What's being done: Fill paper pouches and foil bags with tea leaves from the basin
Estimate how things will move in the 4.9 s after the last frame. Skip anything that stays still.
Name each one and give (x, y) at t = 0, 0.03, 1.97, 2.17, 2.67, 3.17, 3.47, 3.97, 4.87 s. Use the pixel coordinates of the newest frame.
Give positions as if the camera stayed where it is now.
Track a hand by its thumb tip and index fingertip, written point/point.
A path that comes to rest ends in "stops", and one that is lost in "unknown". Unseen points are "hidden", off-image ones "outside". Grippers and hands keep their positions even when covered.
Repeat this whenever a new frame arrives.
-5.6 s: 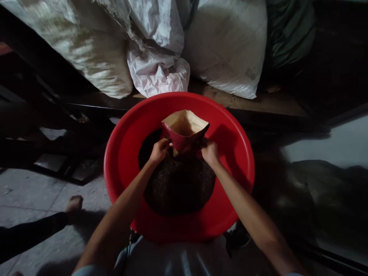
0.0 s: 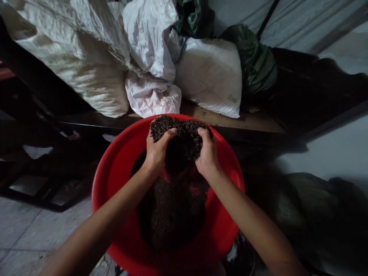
loose dark tea leaves: (180, 132) (180, 132) (174, 201) (174, 202) (174, 205) (163, 200) (149, 203) (127, 186) (181, 144)
left hand: (175, 128)/(168, 125) (175, 129)/(168, 125) (163, 218)/(169, 211) (167, 214)/(171, 208) (170, 205)/(172, 201) (156, 199)/(155, 191) (140, 199)/(140, 188) (113, 186)/(114, 169) (170, 132)/(173, 128)

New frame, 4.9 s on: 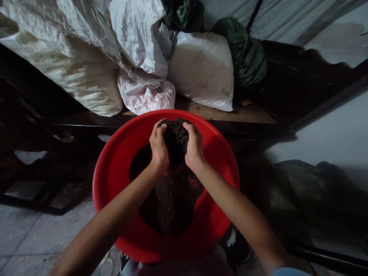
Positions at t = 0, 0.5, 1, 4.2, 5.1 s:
loose dark tea leaves: (176, 136) (177, 133) (177, 133) (169, 196) (175, 129)
left hand: (164, 124)/(168, 121) (160, 125)/(168, 119) (157, 124)/(171, 119) (145, 166)/(139, 165) (173, 127)/(168, 120)
right hand: (186, 123)/(182, 124) (191, 122)/(182, 120) (192, 122)/(184, 119) (201, 161)/(202, 165) (192, 119)/(186, 120)

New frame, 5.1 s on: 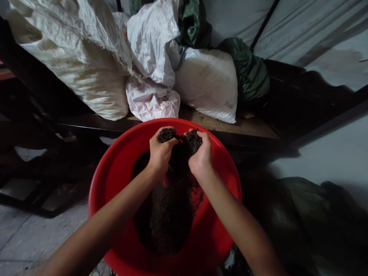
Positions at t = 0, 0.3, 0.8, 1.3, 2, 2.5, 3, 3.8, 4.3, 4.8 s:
red paper pouch: (178, 163) (178, 163) (178, 163) (170, 172) (176, 168) (177, 165) stops
loose dark tea leaves: (180, 140) (179, 152) (168, 213) (168, 213) (168, 213) (168, 213) (168, 213) (168, 213) (166, 214) (164, 203)
left hand: (179, 138)/(174, 131) (177, 140)/(177, 134) (170, 173)/(163, 142) (177, 193)/(163, 158) (179, 187)/(164, 158) (175, 188)/(165, 163) (158, 154)/(160, 155) (147, 177)/(146, 178) (161, 190)/(156, 193) (161, 187)/(158, 186)
right hand: (198, 132)/(192, 132) (192, 135)/(185, 134) (186, 146)/(177, 136) (157, 164)/(153, 148) (161, 155)/(159, 143) (180, 141)/(178, 135) (201, 156)/(202, 163) unknown

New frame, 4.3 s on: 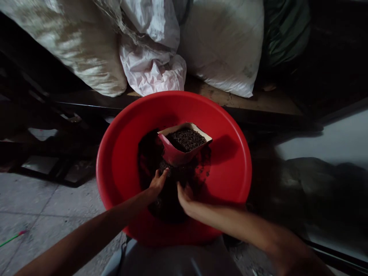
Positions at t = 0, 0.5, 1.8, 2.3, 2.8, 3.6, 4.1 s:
loose dark tea leaves: (171, 190) (169, 181) (189, 124) (172, 190) stops
left hand: (167, 168)/(162, 170) (166, 165)/(163, 164) (183, 115)/(182, 107) (179, 159)/(159, 122) (175, 157)/(165, 131) (208, 146)/(205, 124) (185, 148)/(178, 120)
right hand: (179, 182)/(185, 182) (178, 174)/(180, 169) (208, 113)/(200, 107) (183, 121)/(180, 107) (160, 131)/(161, 119) (183, 93)/(184, 88) (174, 108)/(177, 115)

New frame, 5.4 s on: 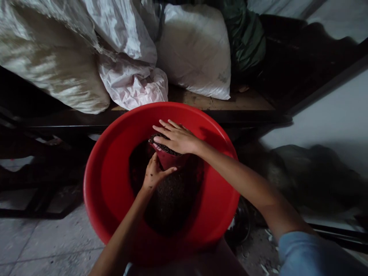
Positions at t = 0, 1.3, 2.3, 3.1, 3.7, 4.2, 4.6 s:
red paper pouch: (170, 153) (172, 159) (173, 158) (173, 158) stops
left hand: (177, 165)/(162, 149) (157, 163)/(160, 162) (157, 163)/(161, 159) (148, 161)/(147, 151) (193, 147)/(195, 135) (148, 188)/(144, 179) (163, 228)/(168, 201)
right hand: (154, 136)/(153, 122) (153, 142)/(154, 125) (149, 148)/(146, 128) (155, 138)/(152, 124) (210, 96)/(197, 86) (208, 179)/(205, 177) (174, 235)/(177, 204)

